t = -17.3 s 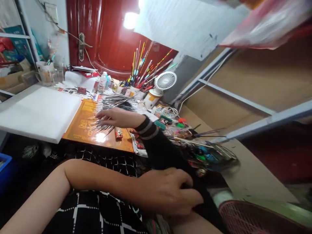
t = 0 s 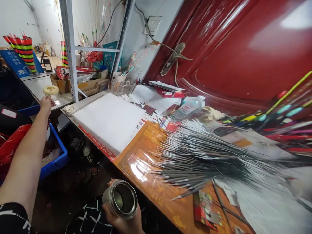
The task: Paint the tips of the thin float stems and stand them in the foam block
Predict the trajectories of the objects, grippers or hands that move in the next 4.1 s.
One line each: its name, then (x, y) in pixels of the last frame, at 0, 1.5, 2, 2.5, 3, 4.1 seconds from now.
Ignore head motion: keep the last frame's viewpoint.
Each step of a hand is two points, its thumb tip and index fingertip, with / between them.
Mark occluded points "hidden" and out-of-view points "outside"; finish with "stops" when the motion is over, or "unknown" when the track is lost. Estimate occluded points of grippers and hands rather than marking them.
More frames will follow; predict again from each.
cream thermos bottle: (118, 200) (133, 216) (132, 214) (129, 201) (126, 188) (135, 199)
clear glass cup: (53, 98) (141, 174) (140, 170) stops
round yellow cup lid: (51, 90) (146, 169) (146, 164) (131, 149) (97, 148) (96, 149)
left hand: (50, 96)/(52, 97) (140, 164)/(141, 159) (139, 159)/(142, 159) (132, 148)/(127, 142) (101, 148)/(95, 140) (101, 151)/(95, 143)
right hand: (107, 202)/(115, 182) (117, 218)/(131, 198) (118, 216)/(131, 198) (114, 207)/(125, 191) (116, 186)/(122, 173) (143, 190)/(124, 181)

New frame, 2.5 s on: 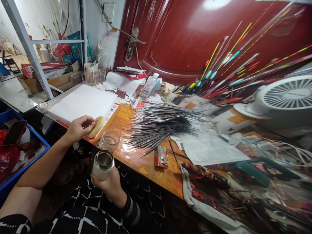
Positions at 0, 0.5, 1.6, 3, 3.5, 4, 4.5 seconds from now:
cream thermos bottle: (103, 167) (98, 158) (98, 159) (98, 159) (93, 166) (93, 168) (90, 167)
round yellow cup lid: (96, 127) (71, 133) (72, 136) (108, 129) (111, 138) (109, 139) (109, 139)
left hand: (96, 125)/(95, 124) (72, 132)/(70, 129) (73, 135)/(70, 131) (106, 128)/(105, 126) (109, 134)/(109, 130) (36, 108)/(30, 101) (48, 114)/(41, 106)
right hand: (92, 175)/(99, 161) (89, 158)/(96, 149) (100, 150)/(92, 151) (88, 164)/(99, 149) (86, 173)/(93, 158) (85, 174)/(92, 160) (82, 174)/(89, 161)

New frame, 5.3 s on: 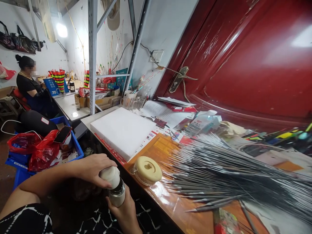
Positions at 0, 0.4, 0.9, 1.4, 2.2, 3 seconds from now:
cream thermos bottle: (117, 194) (115, 194) (116, 192) (118, 194) (120, 201) (128, 202)
cream thermos cap: (110, 177) (112, 176) (113, 172) (120, 179) (129, 198) (141, 199)
left hand: (110, 189)/(117, 169) (114, 189)/(115, 167) (114, 183)/(115, 167) (114, 193)/(124, 174) (99, 186)/(115, 209) (106, 196)/(128, 192)
right hand: (109, 196)/(118, 181) (108, 196)/(115, 182) (107, 197)/(115, 182) (106, 195)/(115, 181) (98, 210)/(107, 181) (99, 213)/(108, 181)

